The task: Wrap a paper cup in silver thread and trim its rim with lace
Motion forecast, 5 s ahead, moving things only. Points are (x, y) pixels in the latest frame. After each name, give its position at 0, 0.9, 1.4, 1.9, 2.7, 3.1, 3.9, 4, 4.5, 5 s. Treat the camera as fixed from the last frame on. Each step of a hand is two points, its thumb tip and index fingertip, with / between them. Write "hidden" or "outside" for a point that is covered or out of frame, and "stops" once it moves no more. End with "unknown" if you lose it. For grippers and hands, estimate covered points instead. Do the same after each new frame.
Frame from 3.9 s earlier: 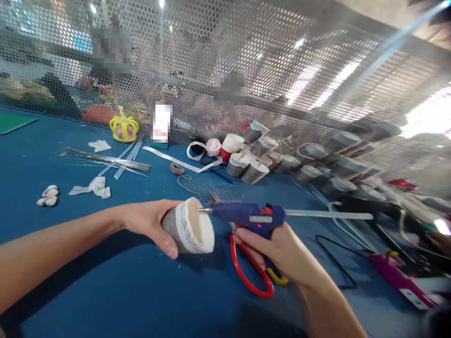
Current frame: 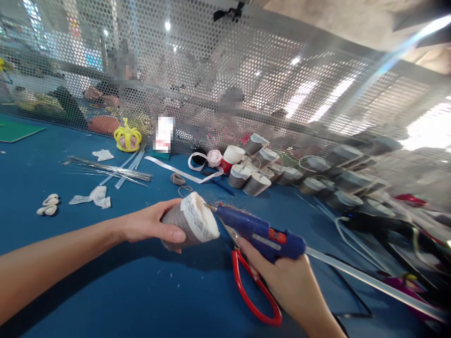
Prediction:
thread-wrapped paper cup with lace rim: (190, 223) (181, 232) (180, 226) (185, 215) (188, 214) (186, 250) (182, 237) (185, 227) (186, 210) (188, 213)
blue hot glue gun: (259, 234) (254, 227) (251, 230) (251, 227) (265, 229) (255, 235) (250, 230) stops
left hand: (186, 239)/(201, 213) (177, 219)/(202, 219) (177, 218)/(200, 215) (179, 232)/(192, 205) (187, 244)/(196, 204) (174, 255)/(210, 247) (172, 245)/(204, 230) (179, 244)/(201, 218) (193, 237)/(183, 195) (195, 241)/(186, 197)
right hand: (240, 247)/(242, 258) (237, 236)/(232, 245) (236, 238)/(234, 253) (238, 236)/(237, 253) (242, 234)/(237, 241) (240, 242)/(237, 256) (236, 239)/(236, 257) (239, 238)/(238, 256) (248, 244)/(229, 236) (248, 244)/(229, 234)

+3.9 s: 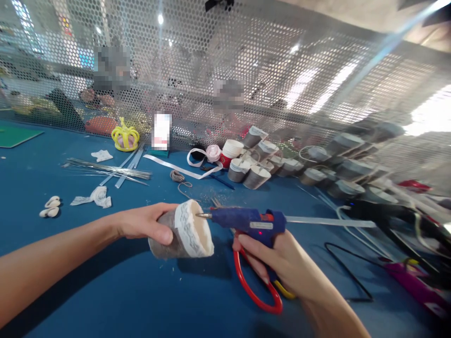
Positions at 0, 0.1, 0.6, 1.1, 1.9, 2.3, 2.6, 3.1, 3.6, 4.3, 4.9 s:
thread-wrapped paper cup with lace rim: (181, 232) (184, 222) (185, 205) (187, 209) (183, 199) (182, 196) (188, 205) (189, 207) (187, 206) stops
blue hot glue gun: (249, 223) (252, 222) (252, 222) (251, 223) (251, 222) (255, 223) (251, 207) (241, 208) (248, 215) (253, 210) (244, 220)
left hand: (171, 239)/(203, 224) (178, 238)/(200, 212) (193, 232)/(182, 191) (195, 236)/(185, 193) (192, 224)/(180, 185) (190, 220)/(179, 183) (194, 232)/(188, 191) (193, 238)/(191, 192) (194, 233)/(187, 196) (192, 233)/(189, 191) (192, 231)/(185, 190)
right hand: (235, 232)/(236, 249) (238, 230)/(237, 248) (248, 236)/(230, 229) (248, 237)/(229, 228) (242, 237)/(230, 229) (236, 234)/(234, 240) (244, 217)/(236, 230) (237, 218)/(230, 228) (230, 221)/(229, 239) (242, 217)/(235, 235) (226, 226)/(230, 244)

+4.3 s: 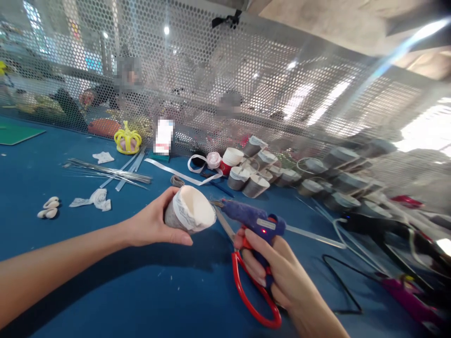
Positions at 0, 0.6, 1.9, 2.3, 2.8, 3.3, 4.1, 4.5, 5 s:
thread-wrapped paper cup with lace rim: (189, 210) (185, 211) (190, 220) (189, 224) (189, 226) (188, 217) (184, 244) (184, 228) (184, 235)
blue hot glue gun: (254, 220) (244, 230) (256, 227) (255, 228) (254, 227) (260, 226) (252, 233) stops
left hand: (193, 241)/(190, 198) (192, 239)/(186, 197) (190, 245)/(195, 208) (190, 249)/(197, 212) (187, 253)/(196, 216) (189, 249)/(192, 203) (175, 259)/(204, 232) (181, 247)/(196, 218) (178, 256)/(198, 224)
right hand: (242, 227)/(235, 244) (226, 235)/(230, 254) (237, 233)/(240, 249) (238, 236)/(239, 254) (238, 235)/(240, 253) (243, 234)/(244, 250) (236, 243)/(238, 259) (236, 245)/(241, 265) (237, 242)/(238, 260)

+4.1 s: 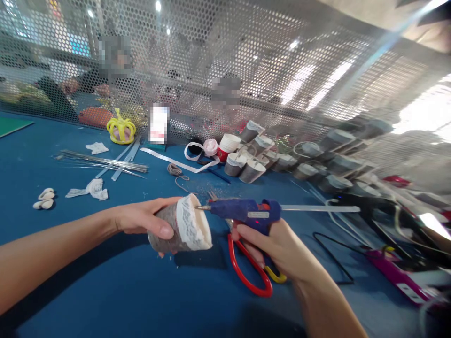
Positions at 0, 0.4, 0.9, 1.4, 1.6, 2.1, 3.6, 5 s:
thread-wrapped paper cup with lace rim: (180, 225) (181, 211) (181, 218) (179, 232) (178, 240) (179, 211) (185, 204) (184, 199)
blue hot glue gun: (247, 213) (245, 213) (244, 212) (244, 216) (244, 216) (246, 211) (255, 207) (245, 211)
left hand: (171, 239)/(200, 214) (177, 228)/(193, 202) (175, 236)/(194, 207) (172, 229)/(202, 218) (174, 237)/(205, 225) (175, 220)/(191, 200) (187, 234)/(185, 191) (186, 219)/(184, 183)
right hand: (232, 223)/(234, 238) (231, 225)/(237, 243) (232, 222)/(234, 239) (232, 227)/(236, 245) (232, 228)/(235, 244) (232, 222)/(235, 240) (238, 215)/(238, 226) (231, 217)/(227, 226)

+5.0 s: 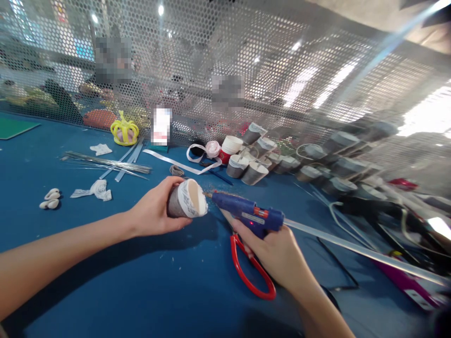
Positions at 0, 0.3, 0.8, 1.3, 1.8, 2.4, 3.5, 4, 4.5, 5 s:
thread-wrapped paper cup with lace rim: (187, 200) (185, 197) (188, 204) (187, 201) (187, 201) (188, 202) (182, 190) (190, 198) (192, 204) (189, 206)
blue hot glue gun: (248, 213) (248, 213) (248, 212) (249, 213) (249, 213) (251, 213) (250, 215) (255, 202) (244, 203) (248, 210)
left hand: (190, 220)/(187, 185) (188, 217)/(185, 182) (190, 224)/(189, 188) (189, 221)/(188, 186) (188, 220)/(188, 184) (189, 222)/(189, 185) (186, 207)/(182, 175) (192, 221)/(189, 182) (194, 230)/(194, 189) (190, 228)/(192, 192)
right hand: (234, 219)/(230, 227) (234, 219)/(231, 229) (238, 227)/(225, 222) (236, 222)/(229, 226) (236, 219)/(232, 232) (236, 218)/(234, 234) (232, 224)/(240, 243) (246, 210)/(235, 221) (237, 211)/(229, 226) (233, 216)/(231, 226)

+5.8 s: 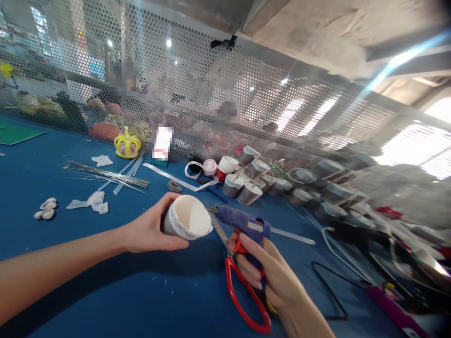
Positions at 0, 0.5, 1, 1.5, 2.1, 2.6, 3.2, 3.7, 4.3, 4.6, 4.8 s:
thread-wrapped paper cup with lace rim: (187, 218) (185, 220) (184, 219) (185, 218) (185, 224) (185, 230) (187, 217) (186, 216) (184, 218) (183, 221) (186, 223)
blue hot glue gun: (244, 223) (240, 233) (249, 227) (237, 224) (240, 233) (238, 235) (236, 220) (237, 225) (242, 227) (234, 233) (241, 230)
left hand: (187, 244)/(189, 204) (186, 243)/(186, 205) (187, 245)/(187, 205) (189, 249)/(184, 205) (187, 253)/(185, 211) (187, 260)/(188, 216) (188, 242)/(187, 201) (189, 240)/(185, 201) (185, 240)/(183, 204) (186, 243)/(184, 206) (186, 244)/(185, 208)
right hand: (236, 231)/(229, 246) (227, 238)/(225, 252) (235, 234)/(230, 248) (229, 233)/(222, 249) (225, 240)/(227, 255) (226, 242)/(229, 258) (236, 230)/(227, 244) (227, 231)/(218, 245) (225, 233)/(220, 246) (220, 236)/(220, 251) (223, 236)/(224, 249)

